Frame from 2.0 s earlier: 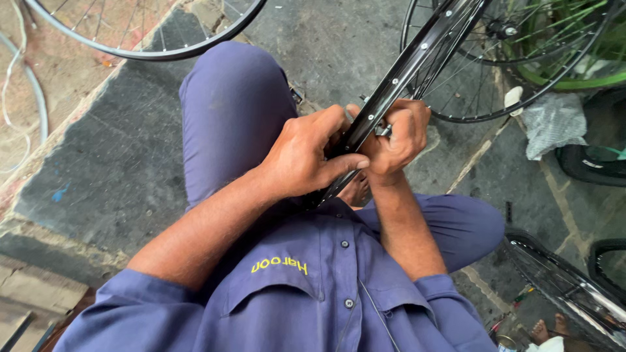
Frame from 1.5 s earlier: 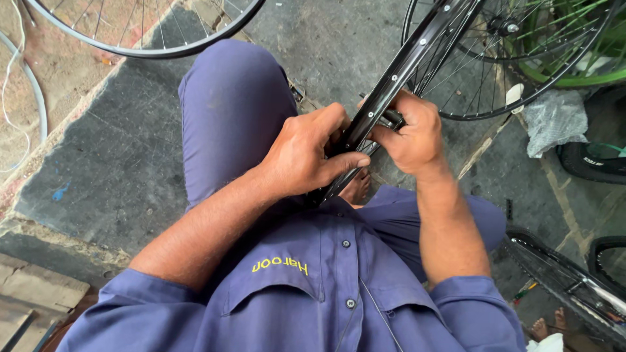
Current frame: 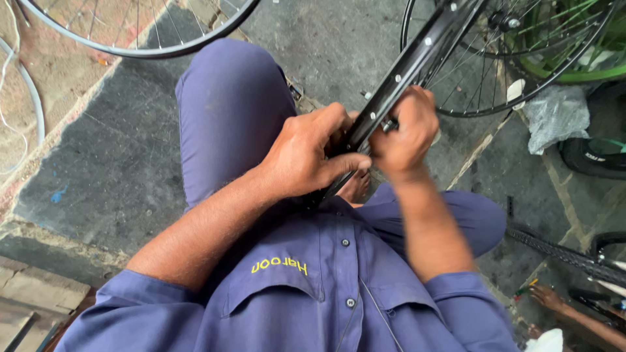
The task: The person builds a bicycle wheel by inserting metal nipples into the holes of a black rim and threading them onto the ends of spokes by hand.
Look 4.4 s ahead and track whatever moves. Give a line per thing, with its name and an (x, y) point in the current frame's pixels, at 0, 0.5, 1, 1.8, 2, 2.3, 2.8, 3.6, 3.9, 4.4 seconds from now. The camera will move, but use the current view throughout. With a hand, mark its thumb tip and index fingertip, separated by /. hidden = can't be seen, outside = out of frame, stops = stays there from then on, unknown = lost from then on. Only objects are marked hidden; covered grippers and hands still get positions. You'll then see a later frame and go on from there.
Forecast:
left hand: (366, 166)/(343, 132) (365, 165)/(340, 133) (390, 87)/(367, 49) (363, 162)/(350, 107) (362, 162)/(346, 111) (365, 161)/(340, 121) (363, 162)/(342, 121) (364, 164)/(341, 126) (362, 167)/(343, 128) (360, 162)/(339, 123)
right hand: (354, 108)/(381, 107) (371, 138)/(370, 103) (364, 112)/(357, 106) (360, 98)/(379, 105) (366, 121)/(379, 110) (379, 121)/(362, 96) (343, 104)/(354, 85) (354, 122)/(372, 113) (378, 127)/(359, 109) (357, 116)/(350, 96)

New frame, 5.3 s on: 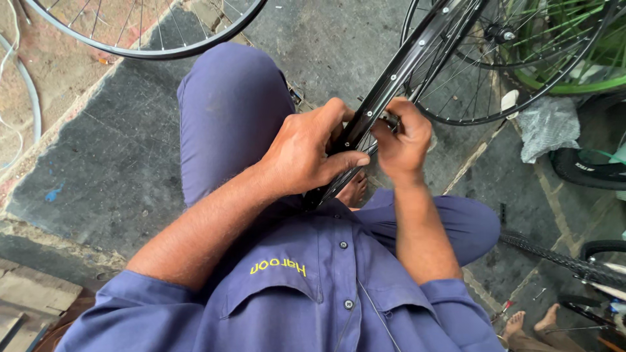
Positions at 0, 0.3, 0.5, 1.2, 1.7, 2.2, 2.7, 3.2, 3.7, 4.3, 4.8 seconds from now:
left hand: (366, 163)/(347, 122) (366, 162)/(346, 122) (366, 163)/(347, 121) (399, 76)/(381, 41) (348, 135)/(374, 96) (362, 159)/(340, 124) (362, 167)/(339, 133) stops
right hand: (369, 114)/(379, 107) (373, 133)/(369, 94) (370, 141)/(367, 94) (374, 107)/(373, 104) (408, 101)/(397, 90) (364, 105)/(387, 114) (389, 121)/(379, 93) (382, 131)/(369, 104) (359, 112)/(359, 94) (374, 116)/(385, 105) (385, 116)/(369, 98)

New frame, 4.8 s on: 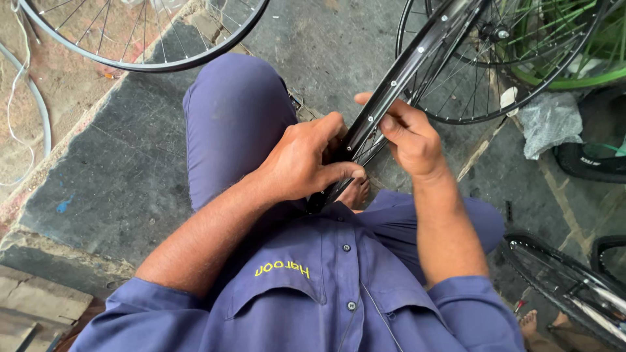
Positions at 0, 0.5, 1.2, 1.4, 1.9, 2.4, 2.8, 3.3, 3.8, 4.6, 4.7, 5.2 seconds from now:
right hand: (382, 121)/(366, 103) (370, 118)/(379, 110) (349, 110)/(380, 121) (367, 129)/(376, 113) (350, 112)/(380, 117) (368, 139)/(366, 110) (356, 115)/(378, 116) (368, 128)/(370, 108) (375, 126)/(377, 117) (368, 125)/(372, 111) (362, 118)/(380, 110) (378, 138)/(381, 116)

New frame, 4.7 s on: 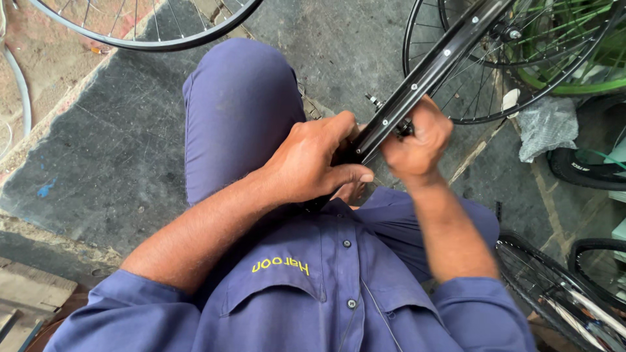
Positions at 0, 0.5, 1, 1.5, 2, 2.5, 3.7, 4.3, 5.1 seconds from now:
small metal spoke wrench: hidden (393, 126) (412, 132) (389, 119) hidden hidden hidden hidden (352, 116)
left hand: (368, 178)/(345, 142) (371, 176)/(346, 141) (386, 136)/(380, 93) (367, 168)/(346, 129) (367, 165)/(346, 128) (365, 169)/(345, 132) stops
right hand: (373, 115)/(392, 108) (387, 136)/(392, 114) (417, 144)/(420, 129) (394, 121)/(390, 112) (378, 111)/(392, 115) (381, 128)/(364, 101) (356, 106)/(388, 119) (364, 107)/(393, 113) (356, 108)/(389, 114)

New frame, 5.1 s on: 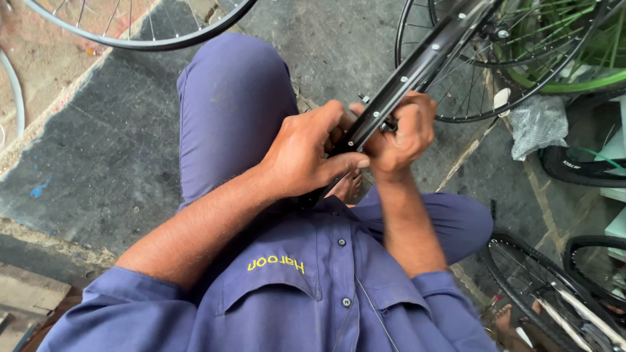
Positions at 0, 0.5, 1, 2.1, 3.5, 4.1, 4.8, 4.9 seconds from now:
small metal spoke wrench: (351, 114) (383, 127) (379, 118) (386, 123) hidden hidden hidden hidden
left hand: (366, 166)/(346, 132) (380, 134)/(374, 87) (365, 161)/(350, 114) (361, 174)/(345, 132) (360, 169)/(344, 131) (360, 170)/(342, 133) stops
right hand: (355, 106)/(388, 113) (389, 140)/(387, 127) (379, 125)/(376, 94) (364, 116)/(389, 115) (360, 115)/(388, 118) (367, 120)/(374, 106) (370, 136)/(372, 103) (368, 127)/(377, 105)

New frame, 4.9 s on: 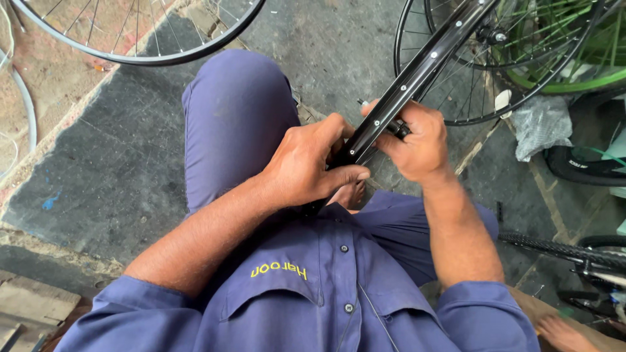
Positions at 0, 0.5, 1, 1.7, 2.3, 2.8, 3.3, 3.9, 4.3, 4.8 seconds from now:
black spoked bicycle wheel: (386, 115) (383, 110) (395, 106) (393, 105) (403, 109) (396, 106) stops
left hand: (365, 176)/(345, 137) (382, 149)/(358, 110) (363, 159)/(346, 132) (362, 164)/(345, 135) (364, 172)/(350, 142) (361, 170)/(348, 139) (360, 168)/(344, 140) (375, 160)/(353, 128) (373, 146)/(355, 114) (367, 163)/(351, 131)
right hand: (367, 132)/(375, 110) (379, 143)/(378, 118) (389, 112)/(402, 99) (379, 120)/(392, 93) (388, 129)/(390, 107) (372, 105)/(372, 90) (378, 125)/(383, 101) (392, 121)/(395, 104) (413, 108)/(413, 97) (392, 99)/(392, 85)

